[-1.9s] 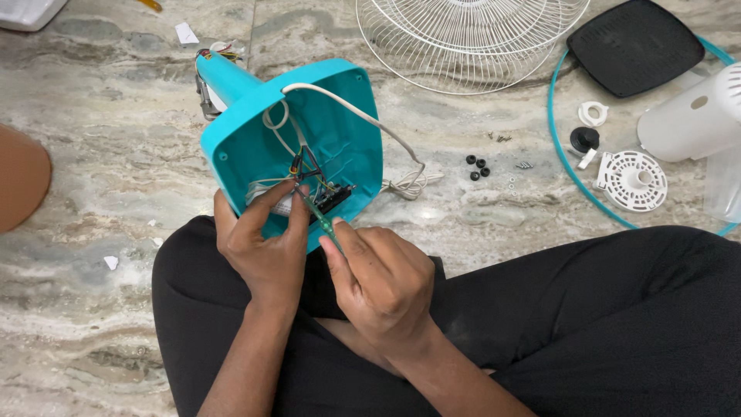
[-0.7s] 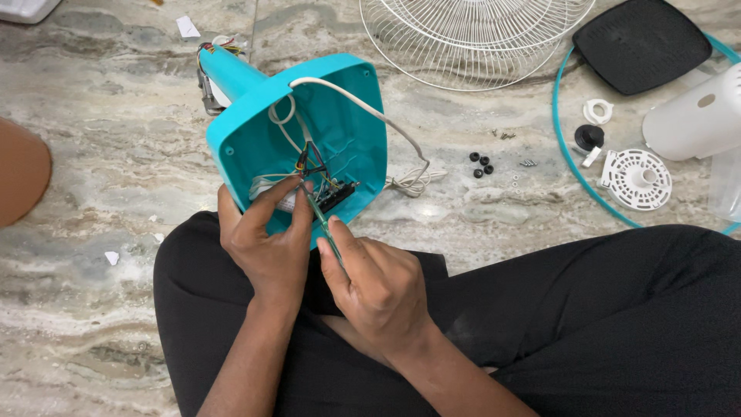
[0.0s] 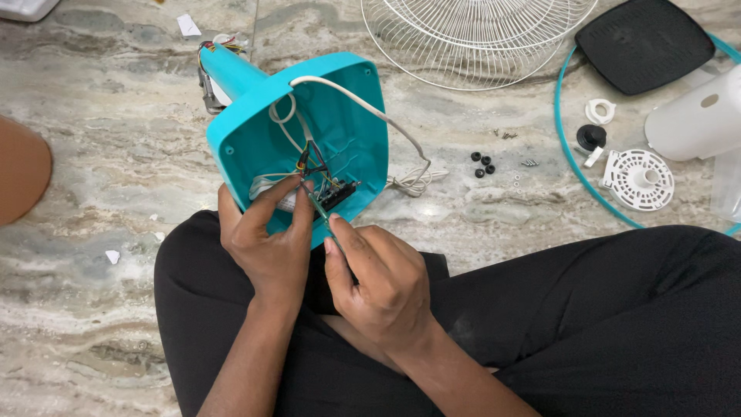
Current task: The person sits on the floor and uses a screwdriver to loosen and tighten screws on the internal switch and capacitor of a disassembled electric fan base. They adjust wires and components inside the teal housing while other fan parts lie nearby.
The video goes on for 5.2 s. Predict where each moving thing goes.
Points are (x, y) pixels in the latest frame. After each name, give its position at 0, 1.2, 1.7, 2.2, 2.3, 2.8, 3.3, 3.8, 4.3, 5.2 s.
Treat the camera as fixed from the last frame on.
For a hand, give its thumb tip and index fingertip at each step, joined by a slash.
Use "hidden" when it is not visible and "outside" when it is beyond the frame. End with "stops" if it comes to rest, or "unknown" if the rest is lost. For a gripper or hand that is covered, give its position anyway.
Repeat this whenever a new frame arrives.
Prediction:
right hand: (329, 241)/(333, 215) (311, 254)/(325, 216) (339, 232)/(332, 214) (325, 242)/(338, 213) (331, 233)/(338, 219) (332, 239)/(339, 225) (313, 250)/(329, 222) (330, 233)/(333, 226) (314, 245)/(323, 225) (319, 244)/(320, 228)

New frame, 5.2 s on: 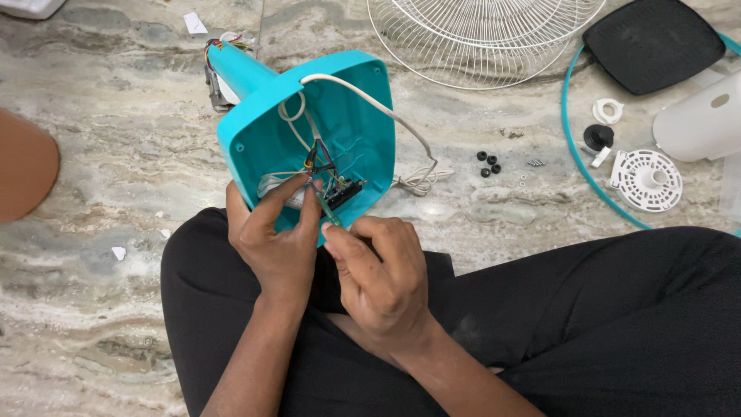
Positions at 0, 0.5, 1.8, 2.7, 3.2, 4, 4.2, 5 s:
green screwdriver: (333, 218) (335, 216) (335, 189) (338, 190) (336, 193) (339, 197) (354, 199) (447, 191)
left hand: (316, 187)/(304, 174) (319, 187)/(305, 174) (317, 192)/(305, 176) (324, 193)/(307, 174) (326, 196)/(308, 174) (325, 199)/(309, 177) (324, 195)/(307, 177) (338, 197)/(305, 177)
right hand: (325, 242)/(326, 226) (347, 239)/(337, 228) (312, 191)/(320, 188) (315, 187)/(325, 195) (318, 189)/(327, 194) (316, 202)/(325, 201) (323, 198)/(333, 198) (410, 200)/(409, 200)

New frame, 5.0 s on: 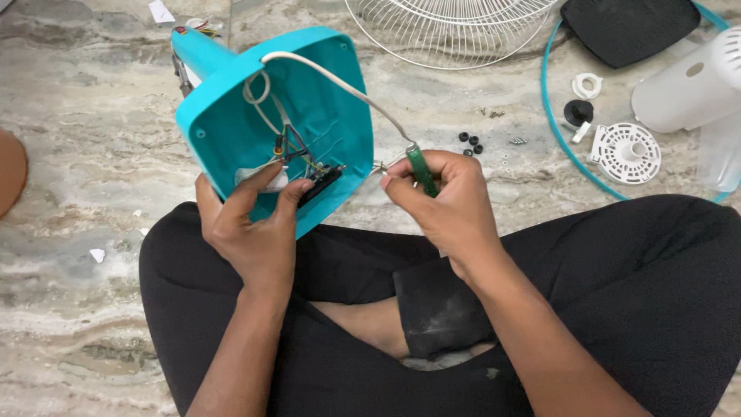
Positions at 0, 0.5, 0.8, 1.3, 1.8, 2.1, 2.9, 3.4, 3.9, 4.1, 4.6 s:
green screwdriver: (423, 171) (497, 133) (531, 118) (542, 115) (540, 123) (536, 126) (459, 150) (467, 145) (489, 123) (475, 124) (479, 118)
small screw: (379, 167) hidden hidden hidden (517, 135) (517, 135) (517, 135) hidden hidden hidden hidden
small metal clip: (382, 171) hidden hidden hidden hidden hidden hidden (454, 166) stops
right hand: (386, 182)/(385, 182) (467, 142)/(470, 143) (517, 138)/(527, 134) (529, 134)/(544, 138) (530, 143)/(543, 149) (521, 148)/(538, 155) (456, 170)/(468, 168) (459, 167)/(463, 162) (467, 151)/(486, 135) (464, 157)/(474, 117) (467, 142)/(472, 116)

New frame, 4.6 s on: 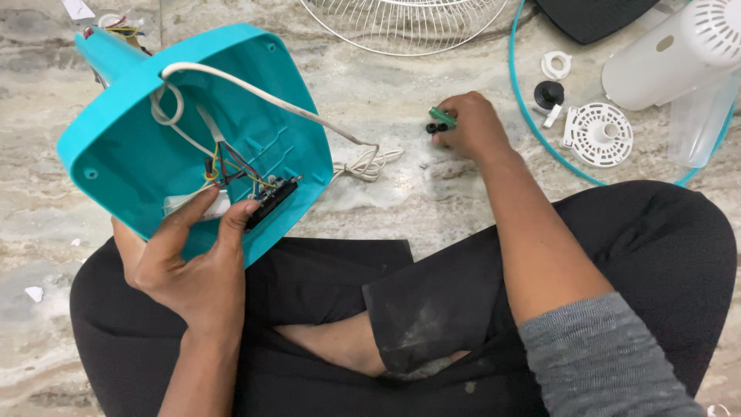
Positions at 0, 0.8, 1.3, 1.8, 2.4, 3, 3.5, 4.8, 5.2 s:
teal fan base with motor: (198, 140) (200, 143) (207, 143) (212, 144) (219, 152) (224, 145) (207, 140) (217, 144) (220, 145)
green screwdriver: (445, 117) (454, 113) (446, 106) (421, 105) (370, 186) (333, 230) (311, 244) (288, 264) (288, 266)
left hand: (259, 205)/(214, 196) (262, 206)/(214, 194) (261, 205)/(216, 195) (252, 205)/(216, 188) (247, 215)/(220, 220) (255, 236)/(210, 192) (211, 226)/(216, 209) (226, 237)/(213, 193) (228, 236)/(214, 192)
right hand: (434, 142)/(438, 115) (441, 140)/(447, 121) (429, 111)/(447, 125) (406, 79)/(426, 121) (353, 177)/(350, 169) (334, 241)/(328, 216) (312, 248)/(300, 234) (286, 270)/(289, 287) (284, 274)/(283, 270)

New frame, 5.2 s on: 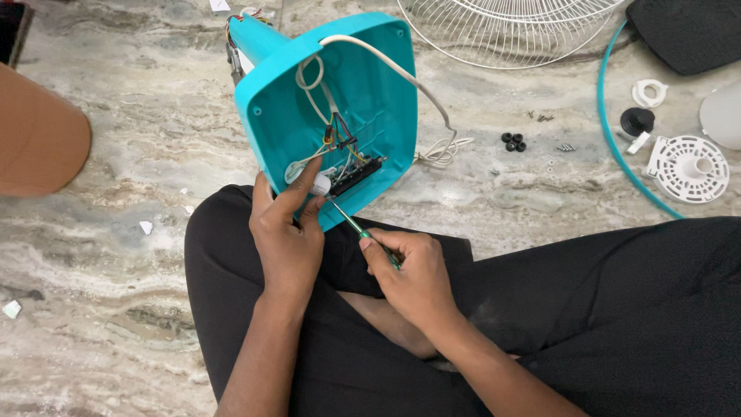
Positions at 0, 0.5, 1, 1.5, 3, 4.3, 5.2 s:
teal fan base with motor: (329, 117) (330, 117) (320, 114) (333, 116) (307, 133) (303, 131) (313, 130)
green screwdriver: (366, 235) (364, 239) (355, 230) (356, 224) (462, 174) (344, 200) (316, 208)
left hand: (319, 200)/(319, 158) (323, 199)/(324, 161) (318, 202)/(321, 188) (309, 211)/(311, 213) (214, 148)/(202, 132) (251, 195)/(246, 159) (269, 176)/(255, 161)
right hand: (363, 241)/(360, 238) (362, 246)/(366, 226) (359, 242)/(356, 223) (358, 236)/(357, 224) (462, 177)/(464, 176) (337, 205)/(346, 191) (306, 208)/(315, 193)

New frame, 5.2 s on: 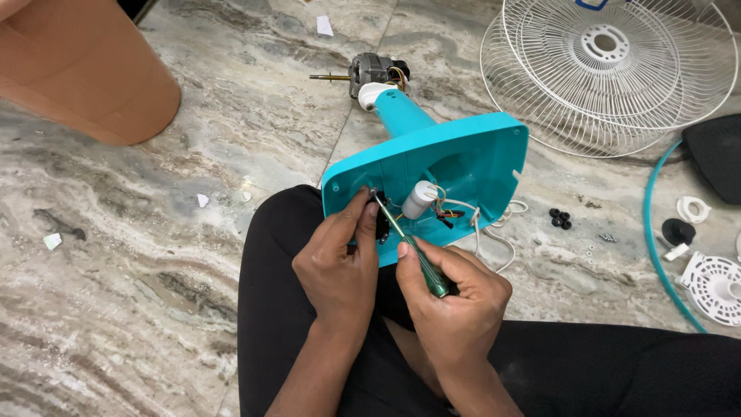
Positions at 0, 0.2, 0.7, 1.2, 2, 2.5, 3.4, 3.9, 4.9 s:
green screwdriver: (413, 249) (414, 248) (412, 249) (408, 244) (401, 238) (383, 223) (411, 253) (405, 254) (407, 247)
right hand: (404, 246)/(415, 234) (403, 245)/(413, 233) (399, 246)/(413, 234) (389, 239)/(408, 223) (384, 238)/(407, 239) (381, 251)/(389, 243) (397, 253)/(411, 231) (392, 255)/(405, 230) (392, 247)/(414, 244)

